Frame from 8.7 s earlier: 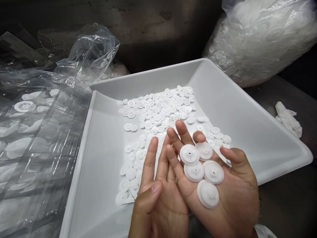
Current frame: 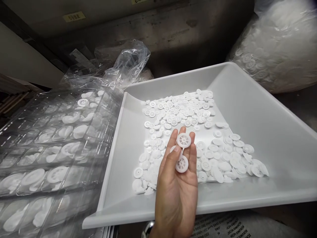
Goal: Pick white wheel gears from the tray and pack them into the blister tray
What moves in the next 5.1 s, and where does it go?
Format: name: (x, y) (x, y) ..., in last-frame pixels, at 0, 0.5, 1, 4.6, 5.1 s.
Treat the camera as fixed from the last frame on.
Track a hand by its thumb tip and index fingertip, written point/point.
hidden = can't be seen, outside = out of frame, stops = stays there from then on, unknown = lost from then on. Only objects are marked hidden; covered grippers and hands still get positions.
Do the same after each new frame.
handful of white wheel gears: (181, 153) (179, 155) (184, 154) (190, 156) (191, 158)
left hand: (179, 145)/(174, 133) (178, 149)/(172, 135) (181, 147)/(172, 133) (188, 159)/(189, 131) unknown

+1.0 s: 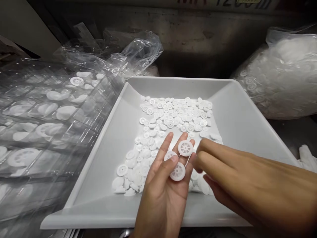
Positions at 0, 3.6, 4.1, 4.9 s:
handful of white wheel gears: (178, 159) (185, 163) (186, 164) (187, 166)
left hand: (177, 151)/(170, 135) (183, 165)/(187, 136) unknown
right hand: (216, 177)/(199, 181) (182, 161)/(175, 147) (198, 164)/(187, 146) (187, 162)/(179, 144)

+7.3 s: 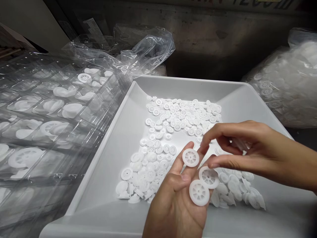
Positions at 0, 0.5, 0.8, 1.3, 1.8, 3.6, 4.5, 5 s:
handful of white wheel gears: (199, 177) (199, 172) (200, 167) (200, 171) (195, 167) (186, 153) (180, 157) (185, 158)
small stack of white gears: (240, 144) (238, 158) (235, 145) (235, 149) hidden hidden hidden hidden
left hand: (190, 169)/(189, 146) (188, 168)/(188, 147) (190, 170)/(191, 147) (195, 171)/(203, 143) (188, 171)/(197, 147) (177, 164)/(176, 149) (172, 159)/(174, 139) (177, 159)/(178, 134)
right hand: (211, 168)/(199, 151) (211, 181)/(205, 162) (207, 159)/(204, 145) (205, 165)/(201, 151) (219, 193)/(205, 194) unknown

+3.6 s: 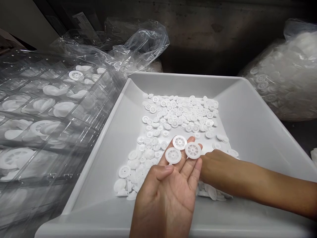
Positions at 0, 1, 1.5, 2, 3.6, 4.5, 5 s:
handful of white wheel gears: (182, 149) (176, 153) (180, 154) (176, 157) (176, 157) (177, 153) (175, 150)
small stack of white gears: hidden hidden hidden (228, 131) hidden hidden (220, 142)
left hand: (172, 160)/(172, 145) (167, 155)/(170, 135) (171, 155)/(173, 130) (167, 159)/(172, 138) (171, 160)/(170, 136) (172, 156)/(178, 130) (171, 160)/(175, 137)

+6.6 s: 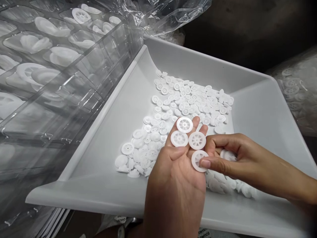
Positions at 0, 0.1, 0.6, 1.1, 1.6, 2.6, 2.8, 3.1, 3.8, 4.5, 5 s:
handful of white wheel gears: (190, 141) (190, 141) (192, 142) (195, 143) (194, 145) hidden (237, 186) (227, 186) (227, 187) (228, 194) (232, 193)
small stack of white gears: (228, 155) (230, 155) (236, 156) (244, 157) hidden hidden hidden hidden hidden hidden hidden
left hand: (185, 138)/(182, 117) (186, 136)/(181, 117) (187, 138)/(188, 119) (180, 140)/(189, 117) (181, 138)/(187, 122) unknown
right hand: (198, 165)/(218, 171) (202, 162)/(219, 173) (217, 138)/(233, 165) (210, 171)/(223, 170) (254, 90)/(259, 102) unknown

